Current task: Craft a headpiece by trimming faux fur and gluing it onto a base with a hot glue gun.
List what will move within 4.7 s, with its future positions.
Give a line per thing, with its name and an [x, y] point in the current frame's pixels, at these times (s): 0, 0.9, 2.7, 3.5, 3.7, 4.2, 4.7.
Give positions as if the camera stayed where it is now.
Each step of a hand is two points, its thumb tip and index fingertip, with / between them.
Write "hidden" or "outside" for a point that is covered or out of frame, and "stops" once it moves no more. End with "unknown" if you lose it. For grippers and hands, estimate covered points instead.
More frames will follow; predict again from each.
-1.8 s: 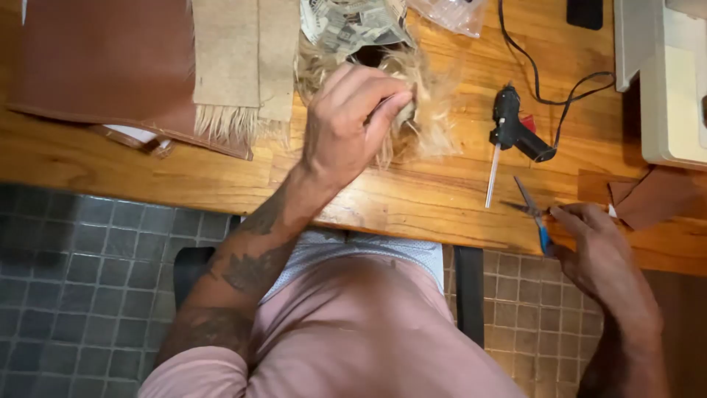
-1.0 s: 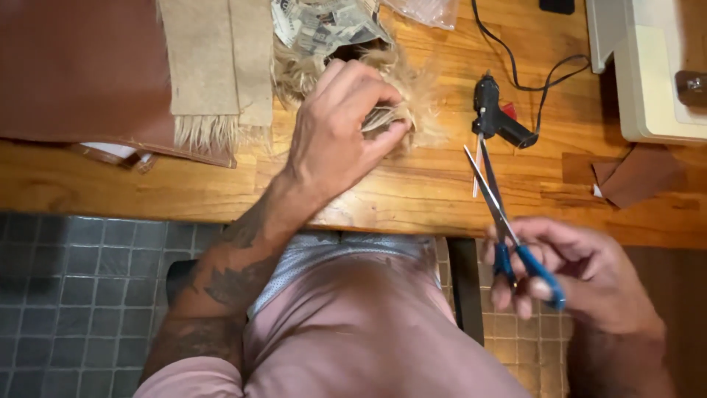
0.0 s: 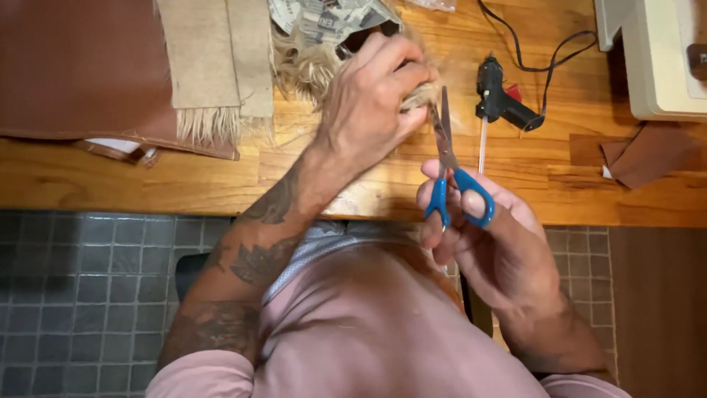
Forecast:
black hot glue gun: [495, 97] [495, 97] [495, 97] [505, 68] [516, 140] [561, 13] [602, 51]
faux fur and newspaper headpiece: [356, 61] [368, 60] [418, 39] [420, 38] [421, 32] [424, 40] [439, 43]
left hand: [433, 93]/[429, 74] [394, 90]/[405, 64] outside outside outside outside outside
right hand: [466, 199]/[426, 169] [449, 204]/[456, 196] [521, 149]/[532, 60] [484, 90]/[504, 81] [489, 160]/[494, 150] [541, 44]/outside [524, 43]/[551, 29]

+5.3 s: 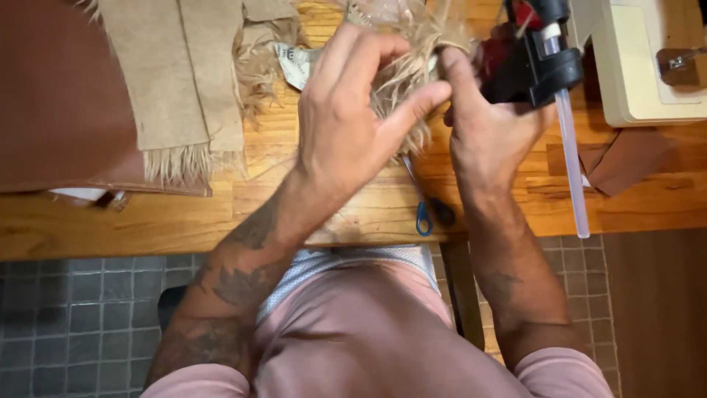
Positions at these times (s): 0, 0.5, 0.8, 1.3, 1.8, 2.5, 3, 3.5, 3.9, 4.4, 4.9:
black hot glue gun: [539, 50] [587, 76] [495, 156] [484, 92] [479, 84] [478, 100] [478, 103] [474, 107] [471, 94] [470, 89] [472, 111]
left hand: [449, 89]/[405, 52] [426, 45]/[409, 61] [424, 49]/[412, 60] [420, 54]/[404, 66] [419, 54]/[408, 66] [420, 51]/[408, 62] [418, 50]/[407, 61] [420, 51]/[407, 61] [421, 56]/[408, 68] [416, 52]/[406, 61] [416, 48]/[407, 61]
right hand: [456, 54]/[479, 50] [547, 75]/[545, 70] [481, 163]/[475, 164] [474, 109]/[455, 139] [460, 104]/[452, 142] [461, 114]/[465, 107] [466, 114]/[464, 114] [455, 119]/[461, 124] [455, 112]/[453, 117] [451, 107]/[454, 105] [453, 123]/[462, 132]

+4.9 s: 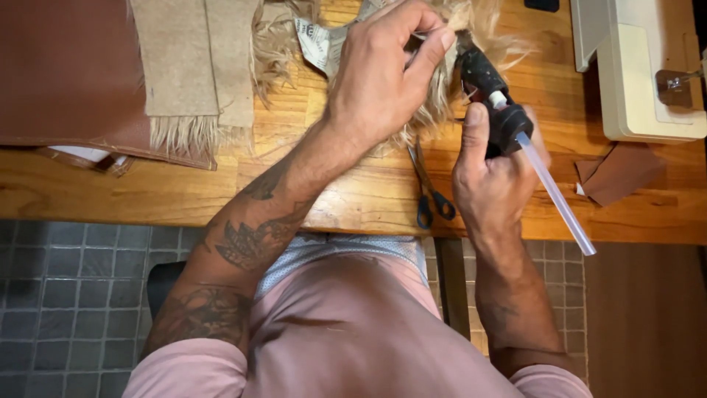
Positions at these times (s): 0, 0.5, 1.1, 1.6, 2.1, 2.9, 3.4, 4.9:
black hot glue gun: [494, 99] [468, 175] [510, 151] [509, 164] stops
faux fur and newspaper headpiece: [418, 61] [420, 64] [408, 67] [375, 72] [352, 60] [349, 62] [341, 51] [341, 53]
left hand: [448, 31]/[437, 44] [439, 29]/[428, 37] [410, 39]/[401, 52] [390, 63]/[388, 59] [379, 83]/[380, 75] [365, 120]/[356, 78] [358, 109]/[361, 86] [361, 94]/[331, 77]
right hand: [475, 110]/[480, 121] [482, 155]/[492, 156] [506, 174]/[553, 130] [410, 66]/[424, 70] [397, 90]/[399, 91] [376, 101]/[382, 103] [361, 91]/[372, 93] [378, 65]/[352, 59]

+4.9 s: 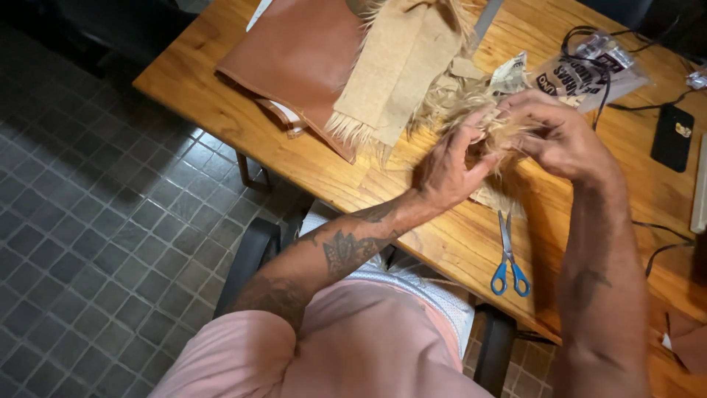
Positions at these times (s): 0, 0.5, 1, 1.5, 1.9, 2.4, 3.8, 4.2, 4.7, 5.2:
faux fur and newspaper headpiece: [495, 124] [495, 125] [495, 125] [498, 125] [498, 123] [506, 122] [520, 137] [527, 134] [535, 139] [536, 143]
left hand: [493, 159]/[479, 136] [494, 159]/[479, 138] [495, 160]/[478, 136] [495, 158]/[482, 128] [495, 155]/[481, 135] [501, 158]/[480, 115] [508, 185]/[514, 132] [527, 171]/[525, 160] [544, 161]/[534, 158] [551, 160]/[543, 158]
right hand: [520, 142]/[503, 130] [517, 143]/[502, 123] [512, 142]/[502, 125] [510, 142]/[503, 119] [512, 142]/[506, 127] [517, 135]/[509, 94] [531, 171]/[554, 151] [533, 175]/[552, 169] [570, 170]/[565, 172] [570, 174]/[571, 175]

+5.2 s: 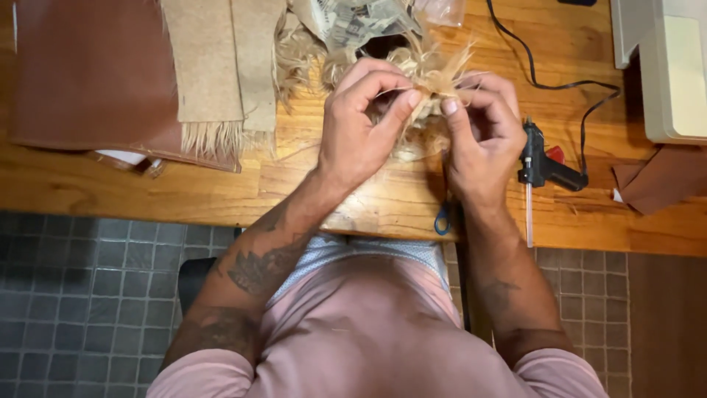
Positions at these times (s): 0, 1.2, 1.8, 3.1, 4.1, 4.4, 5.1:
blue-handled scissors: [447, 196] [452, 191] [464, 199] [435, 211] [510, 85] [527, 77] [517, 129]
faux fur and newspaper headpiece: [398, 75] [405, 74] [408, 77] [416, 80] [410, 68] [414, 59] [407, 62]
left hand: [417, 93]/[411, 91] [429, 103]/[430, 95] [443, 98]/[431, 92] [398, 47]/[404, 72] [465, 96]/[480, 44] [472, 26]/[465, 36] [475, 63]/[486, 47]
right hand: [449, 96]/[451, 96] [452, 194]/[463, 185] [458, 225]/[469, 203] [428, 249]/[435, 207] [482, 125]/[486, 83] [497, 114]/[508, 74] [489, 160]/[512, 125]

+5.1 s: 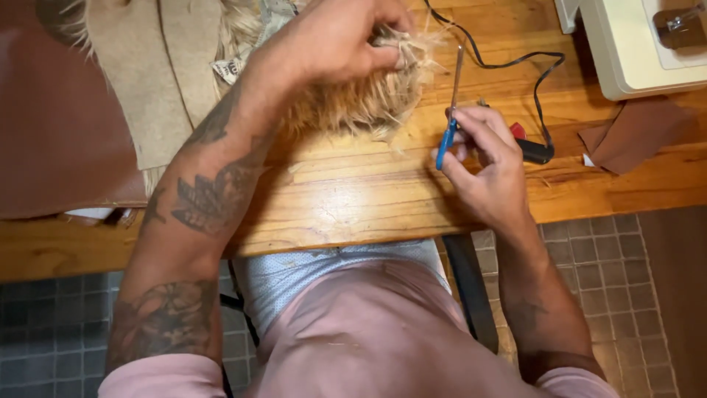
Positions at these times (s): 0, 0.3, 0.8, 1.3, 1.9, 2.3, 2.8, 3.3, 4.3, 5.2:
blue-handled scissors: [452, 117] [455, 116] [455, 123] [451, 122] [439, 120] [451, 107] [452, 108] [432, 104] [424, 99] [429, 109]
left hand: [401, 60]/[410, 42] [408, 57]/[406, 41] [411, 73]/[410, 55] [408, 62]/[423, 20] [390, 28]/[396, 12] [400, 47]/[405, 41] [395, 52]/[391, 49] [388, 55]/[387, 55] [401, 34]/[405, 35] [396, 24]/[399, 26]
right hand: [437, 151]/[451, 113] [444, 153]/[454, 116] [445, 158]/[456, 122] [442, 157]/[451, 122] [455, 156]/[457, 117] [468, 140]/[468, 97] [474, 134]/[470, 96] [448, 132]/[447, 100] [431, 139]/[436, 101] [440, 155]/[447, 108]

